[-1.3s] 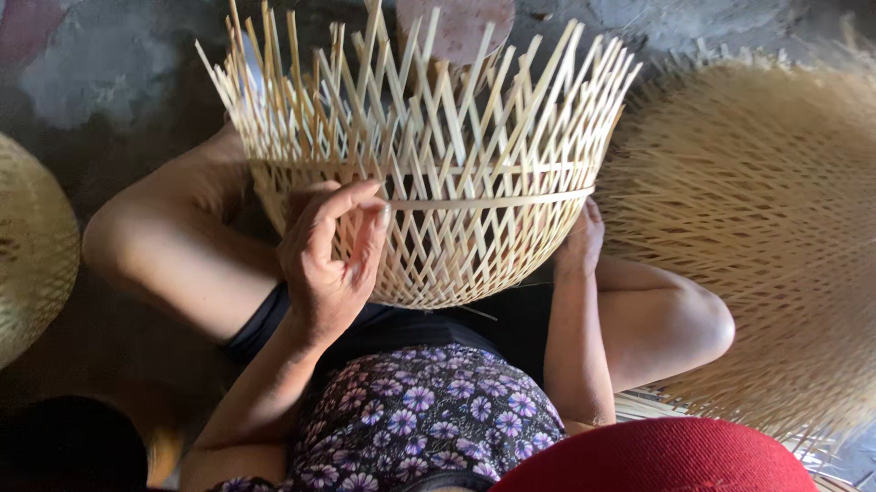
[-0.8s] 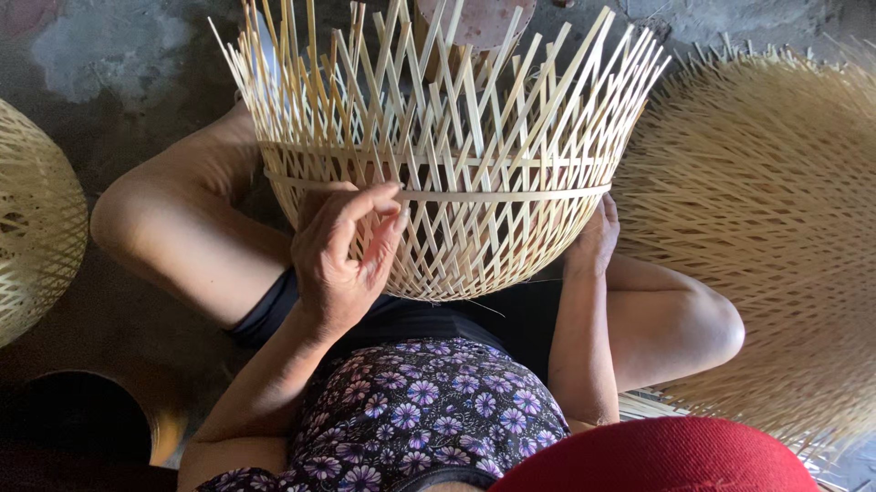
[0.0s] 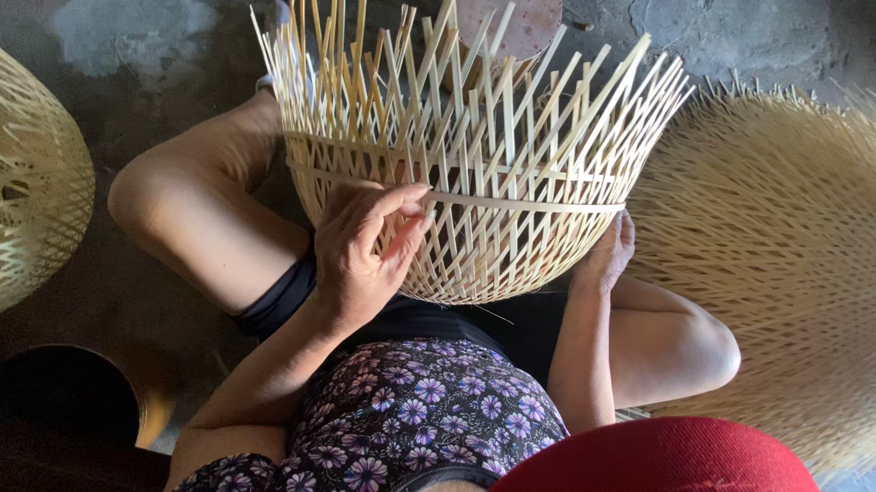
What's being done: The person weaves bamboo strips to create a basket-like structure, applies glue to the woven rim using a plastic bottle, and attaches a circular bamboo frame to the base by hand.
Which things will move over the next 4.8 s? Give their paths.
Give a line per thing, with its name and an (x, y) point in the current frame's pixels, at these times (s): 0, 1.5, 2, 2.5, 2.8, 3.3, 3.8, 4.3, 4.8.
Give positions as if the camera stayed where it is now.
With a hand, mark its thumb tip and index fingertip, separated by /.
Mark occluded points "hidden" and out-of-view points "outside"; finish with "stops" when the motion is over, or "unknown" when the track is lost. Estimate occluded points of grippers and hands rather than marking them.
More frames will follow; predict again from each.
open-weave bamboo basket with wooden center peg: (458, 171) (452, 137) (494, 106) (487, 113) (456, 121) (447, 136) (464, 147) stops
thin bamboo hoop: (458, 200) (454, 157) (489, 153) (483, 146) (454, 148) (467, 171) (461, 179) (458, 176) (454, 174)
left hand: (427, 216)/(418, 190) (417, 246)/(418, 200) unknown
right hand: (619, 210)/(617, 205) (562, 211)/(596, 179) (597, 209)/(629, 172) (596, 202)/(632, 163) (595, 202)/(632, 161) (580, 216)/(614, 184) (582, 231)/(622, 192) (582, 230)/(622, 188) (576, 219)/(616, 179)

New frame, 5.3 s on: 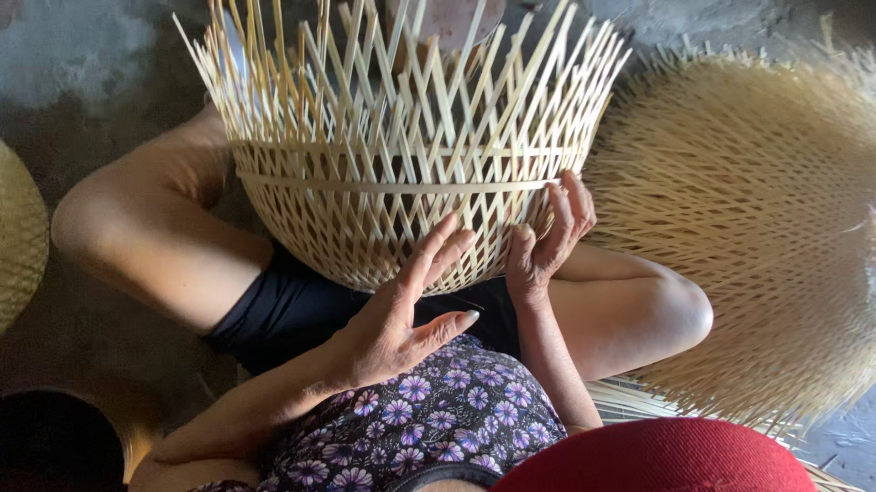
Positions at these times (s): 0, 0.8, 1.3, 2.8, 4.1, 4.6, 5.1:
open-weave bamboo basket with wooden center peg: (408, 157) (405, 172) (423, 181) (431, 96) (425, 92) (425, 92) (418, 109)
thin bamboo hoop: (404, 189) (408, 203) (425, 218) outside (129, 73) (119, 45) (126, 40)
short bamboo pin: hidden hidden hidden (479, 151) (465, 59) (465, 59) (453, 75)
left hand: (472, 323)/(452, 214) (195, 122)/(178, 105) (270, 112)/(265, 105) (268, 62)/(300, 86) (145, 91)/(127, 72) (163, 161)/(155, 165) (394, 69)/(386, 22)
right hand: (522, 225)/(554, 184) (592, 188)/(601, 171) (550, 158)/(534, 155) (606, 46)/(566, 59) outside outside (498, 3)/outside

